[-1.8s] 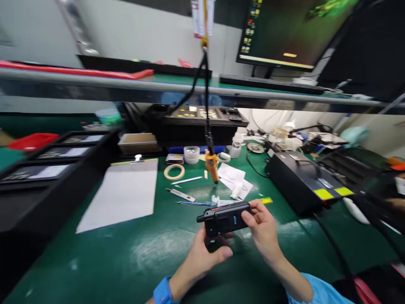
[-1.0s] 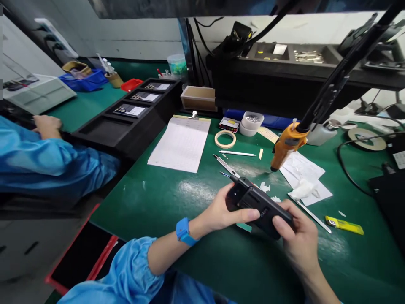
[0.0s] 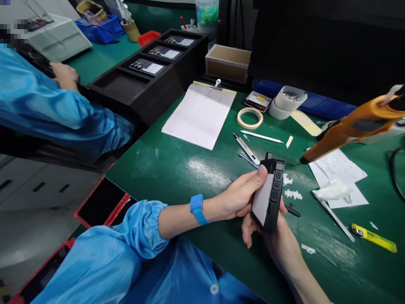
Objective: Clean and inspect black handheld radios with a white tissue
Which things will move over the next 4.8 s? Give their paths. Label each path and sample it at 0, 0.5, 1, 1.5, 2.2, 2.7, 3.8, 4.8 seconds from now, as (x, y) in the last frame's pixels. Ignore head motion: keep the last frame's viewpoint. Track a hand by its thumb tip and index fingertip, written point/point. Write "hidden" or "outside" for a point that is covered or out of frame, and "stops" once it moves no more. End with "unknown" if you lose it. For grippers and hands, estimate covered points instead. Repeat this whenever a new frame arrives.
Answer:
left hand: (279, 164)/(277, 196) (274, 157)/(276, 186) (278, 164)/(284, 187) (279, 164)/(274, 184) (278, 164)/(268, 176) (269, 162)/(271, 186) (282, 173)/(274, 192) (288, 179)/(276, 192)
right hand: (271, 202)/(242, 226) (266, 218)/(279, 215) (262, 224)/(275, 203) (264, 213)/(270, 198) (267, 197)/(273, 204) (285, 202)/(274, 206) (267, 213)/(274, 213) (271, 207)/(274, 211)

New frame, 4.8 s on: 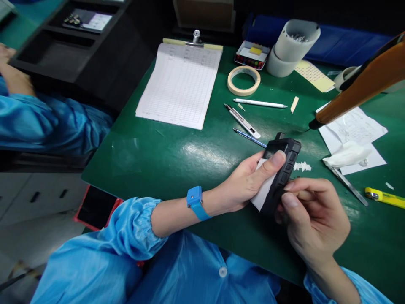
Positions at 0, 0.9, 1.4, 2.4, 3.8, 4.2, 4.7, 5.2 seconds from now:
black handheld radio: (276, 176) (277, 176) (272, 175) (273, 173) (272, 170) (250, 138) (251, 140) (260, 150)
white tissue: (347, 155) (347, 155) (347, 155) (347, 155) (347, 155) (347, 155) (347, 155) (355, 158)
metal tweezers: (349, 186) (349, 186) (349, 186) (349, 186) (349, 186) (353, 187) (357, 189) (359, 190)
left hand: (311, 148)/(287, 167) (316, 159)/(305, 166) (262, 127)/(306, 172) (277, 133)/(292, 168) (309, 143)/(282, 162) (263, 92)/(267, 116) (253, 109)/(259, 134) (296, 122)/(269, 131)
right hand: (285, 189)/(288, 192) (261, 210)/(272, 214) (267, 214)/(253, 201) (282, 183)/(284, 185) (266, 189)/(284, 197) (317, 161)/(318, 166) (342, 170)/(354, 176) (352, 174)/(347, 177)

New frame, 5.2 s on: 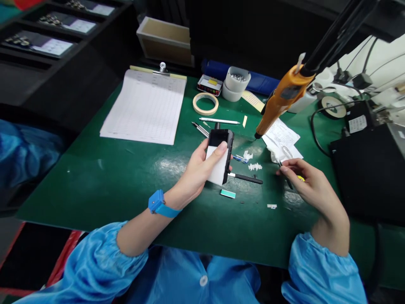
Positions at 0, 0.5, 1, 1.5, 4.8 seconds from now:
black handheld radio: (219, 156) (244, 187) (245, 194) (244, 188) (226, 162)
white tissue: (278, 155) (285, 168) (297, 165) (306, 164) hidden
metal tweezers: (285, 176) (282, 176) (292, 168) (293, 171) hidden
left hand: (234, 135)/(224, 142) (265, 196)/(265, 168) (265, 209)/(267, 185) (266, 196)/(263, 175) (251, 161)/(232, 146)
right hand: (278, 166)/(280, 169) (285, 172)/(274, 179) (300, 167)/(289, 173) (296, 169)/(281, 180) unknown

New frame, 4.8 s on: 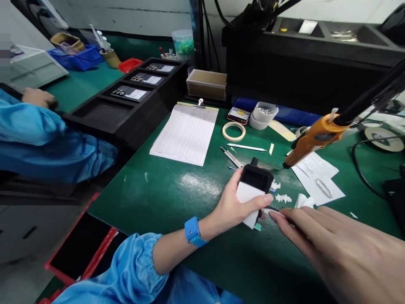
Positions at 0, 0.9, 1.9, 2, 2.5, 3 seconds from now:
black handheld radio: (254, 193) (257, 203) stops
white tissue: hidden (286, 203) (291, 199) (290, 198) (287, 194) (284, 196)
left hand: (281, 199)/(259, 177) (291, 212)/(268, 192) (274, 196)/(263, 194) (273, 195)/(265, 197) (274, 195)/(262, 200) (271, 193)/(261, 201)

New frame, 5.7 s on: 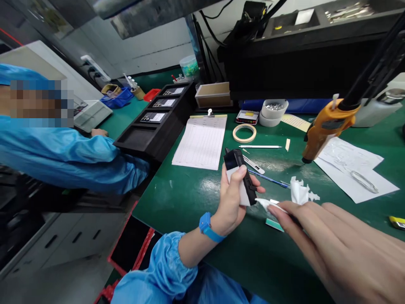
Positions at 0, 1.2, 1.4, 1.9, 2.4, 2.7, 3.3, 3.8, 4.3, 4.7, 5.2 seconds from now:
black handheld radio: (240, 177) (247, 182) (254, 187) (259, 192) (269, 198) (269, 199) (273, 200) (272, 200) (275, 201) (275, 202) (272, 199)
white tissue: (298, 193) (306, 197) (345, 214) (334, 216) stops
metal tweezers: (278, 208) (321, 206) (359, 230) (369, 250) stops
left hand: (251, 161)/(239, 167) (257, 166)/(248, 171) (263, 170)/(258, 175) (271, 180)/(265, 179) (289, 195)/(278, 180) (294, 197)/(280, 183) (299, 198)/(282, 184) (297, 194)/(286, 181) (301, 202)/(284, 182) (298, 198)/(286, 178) (291, 192)/(286, 180)
right hand: (280, 215)/(287, 224) (315, 205)/(329, 218) (340, 224)/(349, 227) (276, 224)/(285, 225) (272, 209)/(284, 215) (275, 208)/(286, 202) (275, 207)/(279, 178) (277, 207)/(279, 180) (276, 208)/(274, 182) (275, 209)/(275, 184) (280, 210)/(276, 179)

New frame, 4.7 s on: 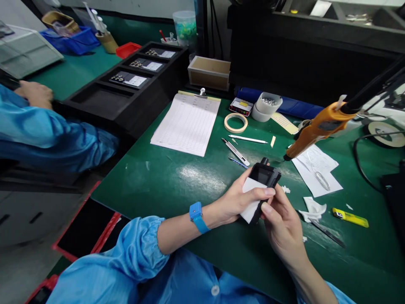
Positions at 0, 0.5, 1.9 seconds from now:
left hand: (289, 191)/(272, 171) (287, 185)/(274, 174) (284, 184)/(266, 178)
right hand: (260, 200)/(260, 177) (265, 200)/(262, 171) (259, 200)/(255, 188)

